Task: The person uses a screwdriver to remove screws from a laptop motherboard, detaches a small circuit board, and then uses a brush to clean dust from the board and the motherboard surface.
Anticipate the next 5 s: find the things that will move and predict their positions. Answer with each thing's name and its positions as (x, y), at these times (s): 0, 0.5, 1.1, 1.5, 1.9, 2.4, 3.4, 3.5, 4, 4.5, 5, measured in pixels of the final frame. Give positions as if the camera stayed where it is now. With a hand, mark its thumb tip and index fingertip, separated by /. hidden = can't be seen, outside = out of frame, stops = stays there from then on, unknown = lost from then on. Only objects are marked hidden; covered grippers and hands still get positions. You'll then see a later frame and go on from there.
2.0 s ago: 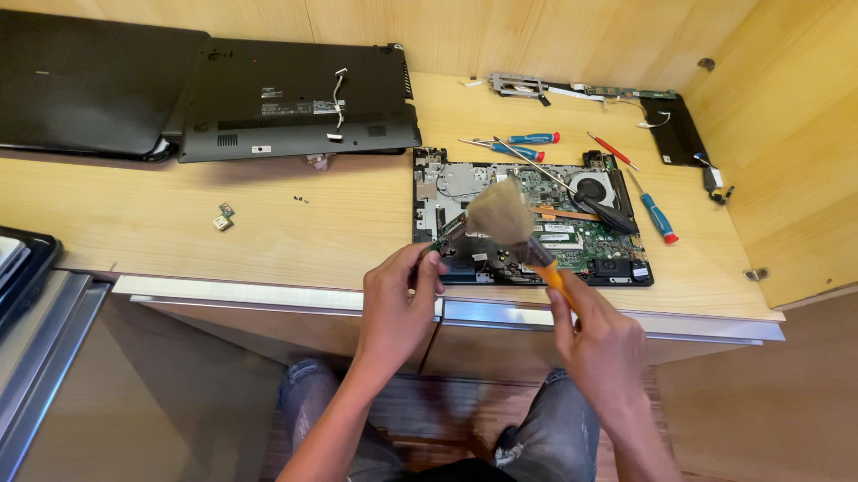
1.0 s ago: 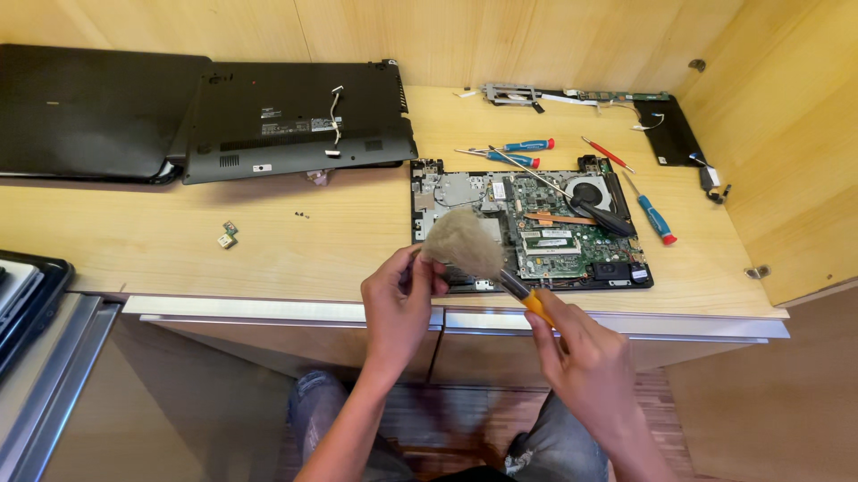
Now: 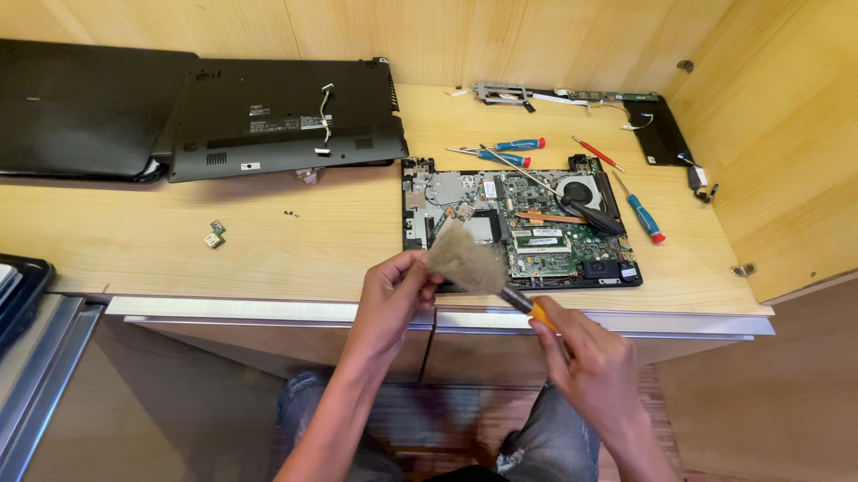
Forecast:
orange-handled paint brush: (509, 295) (576, 244) (519, 290) (532, 268) (543, 267) (597, 263) (534, 250) (527, 249) (500, 275) (514, 242) (502, 245)
narrow green circuit board with ports: (449, 225) (452, 241) (454, 238) (455, 236) (457, 234) (463, 240) (475, 290) (471, 300) (401, 260) (433, 221) (421, 228)
left hand: (432, 260)/(445, 269) (431, 266)/(440, 282) (435, 265)/(447, 265) (451, 268)/(456, 272) (440, 265)/(453, 258) (456, 278)/(462, 273) (456, 302)/(456, 292) (463, 315)/(455, 309) (414, 254)/(420, 258) (424, 222)/(424, 236) (414, 228)/(416, 238)
right hand: (539, 325)/(539, 298) (592, 287)/(605, 263) (550, 326)/(553, 303) (557, 310)/(566, 282) (573, 312)/(580, 286) (583, 305)/(583, 297) (524, 297)/(522, 297) (523, 298)/(519, 297) (530, 327)/(533, 298) (551, 305)/(552, 266) (543, 302)/(539, 266)

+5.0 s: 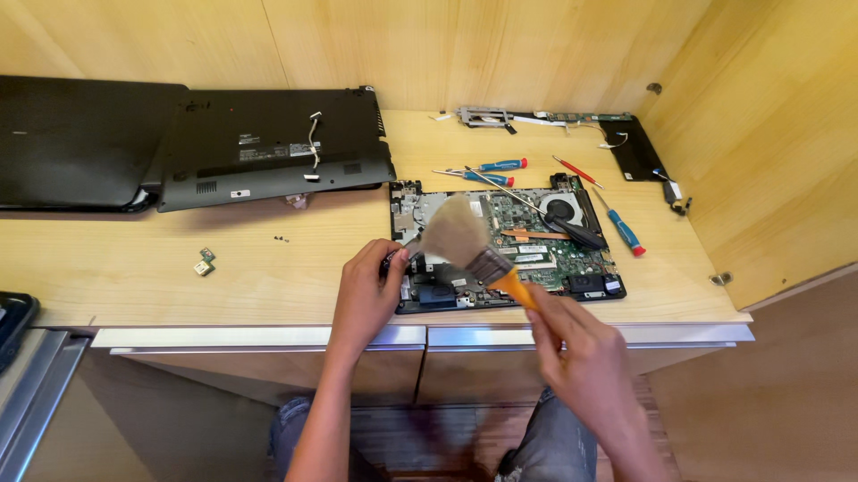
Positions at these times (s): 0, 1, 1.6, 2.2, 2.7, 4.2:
orange-handled paint brush: (489, 265) (499, 251) (458, 269) (486, 247) (462, 267) (441, 263)
narrow green circuit board with ports: (410, 250) (415, 247) (387, 257) (410, 245) (399, 254) (373, 246)
left hand: (403, 252)/(405, 261) (405, 253)/(405, 261) (399, 253)/(401, 253) (404, 253)/(403, 255) (405, 254)/(405, 253) (379, 252)/(375, 232)
right hand: (531, 319)/(526, 284) (531, 296)/(526, 273) (506, 305)/(496, 282) (520, 292)/(513, 269) (503, 306)/(497, 285) (475, 306)/(476, 284)

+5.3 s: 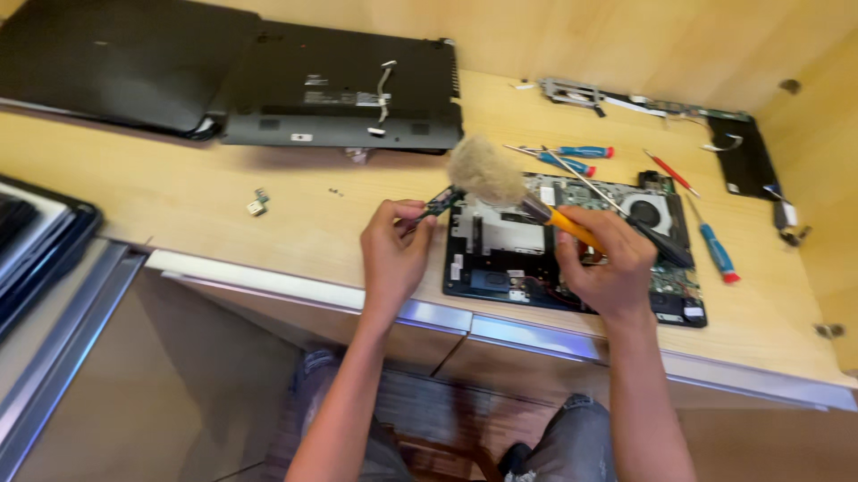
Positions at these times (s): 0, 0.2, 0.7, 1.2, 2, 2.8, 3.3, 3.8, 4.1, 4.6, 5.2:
orange-handled paint brush: (532, 206) (531, 208) (516, 231) (513, 218) (523, 228) (532, 201) (509, 204) (487, 226) (493, 223) (548, 185) (549, 186)
narrow green circuit board with ports: (440, 204) (438, 200) (421, 209) (429, 206) (426, 210) (443, 202) (436, 202) (411, 219) (414, 215) (450, 208) (405, 201)
left hand: (430, 218)/(420, 216) (431, 216)/(422, 214) (427, 217)/(419, 215) (430, 218)/(420, 216) (429, 220)/(419, 217) (430, 222)/(420, 218) (426, 219)/(416, 217) (427, 220)/(415, 216) (425, 222)/(416, 216) (433, 241)/(434, 234) (399, 231)/(390, 213)
right hand: (559, 228)/(557, 212) (561, 227)/(561, 214) (550, 244)/(548, 234) (552, 242)/(550, 233) (549, 242)/(551, 235) (567, 234)/(571, 228) (554, 234)/(557, 227) (534, 247)/(537, 242) (537, 245)/(542, 237) (577, 225)/(578, 212) (577, 225)/(582, 212)

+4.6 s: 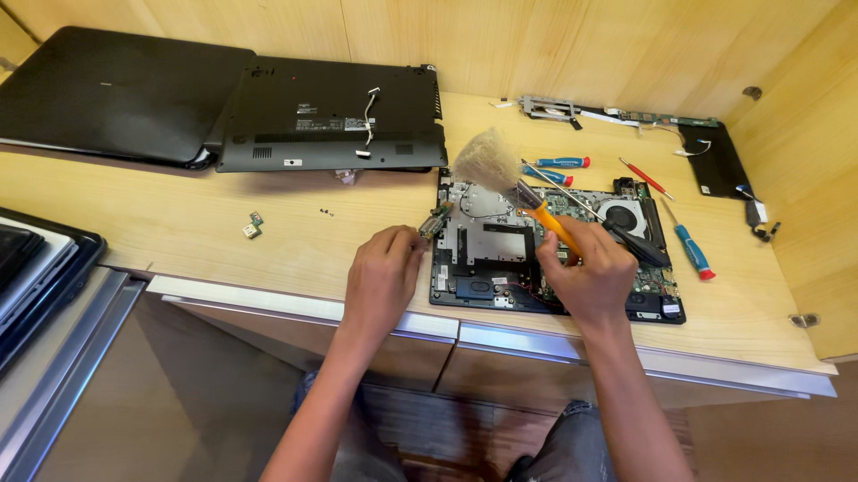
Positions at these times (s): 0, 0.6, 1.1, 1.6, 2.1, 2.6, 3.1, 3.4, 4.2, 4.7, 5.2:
orange-handled paint brush: (524, 197) (525, 197) (526, 193) (509, 201) (467, 233) (504, 209) (488, 234) (577, 215) (569, 207) (566, 260) (549, 236)
narrow green circuit board with ports: (434, 222) (392, 218) (275, 234) stops
left hand: (420, 255)/(420, 248) (387, 247)/(378, 230) (271, 261)/(259, 245) (378, 271)/(370, 240) (445, 307)/(434, 266) (446, 308)/(426, 277) (446, 307)/(412, 266) (450, 298)/(431, 256) (452, 301)/(448, 268) stops
right hand: (554, 233)/(553, 220) (554, 233)/(558, 220) (557, 231)/(558, 221) (544, 233)/(544, 219) (518, 249)/(523, 245) (552, 242)/(550, 237) (542, 263)/(538, 256) (648, 263)/(642, 229) (596, 218)/(599, 220) (662, 213)/(644, 238) (613, 216)/(603, 241)

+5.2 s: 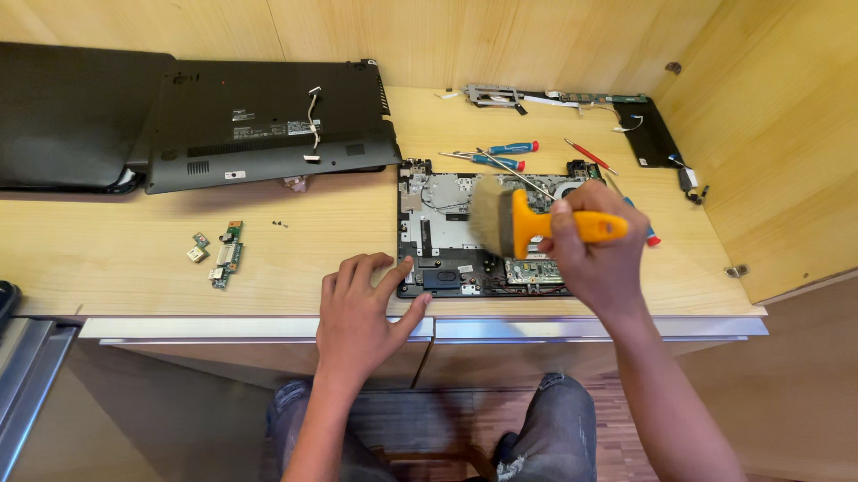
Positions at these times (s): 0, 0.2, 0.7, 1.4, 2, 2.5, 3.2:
orange-handled paint brush: (508, 224) (493, 231) (502, 197) (495, 161) (640, 179) (752, 190) (752, 197)
long black-handled screwdriver: (547, 194) (547, 194) (547, 194) (547, 194) (547, 194) (576, 199) (661, 153)
left hand: (423, 297)/(411, 266) (423, 297)/(411, 265) (422, 296)/(409, 265) (424, 298)/(400, 259) (427, 295)/(402, 258) (572, 229)/(583, 218) (644, 179)/(646, 183)
right hand: (566, 198)/(560, 223) (568, 199)/(557, 225) (569, 195)/(561, 220) (544, 175)/(529, 191) (753, 211)/(744, 221) (740, 248)/(752, 241) (748, 249)/(759, 239)

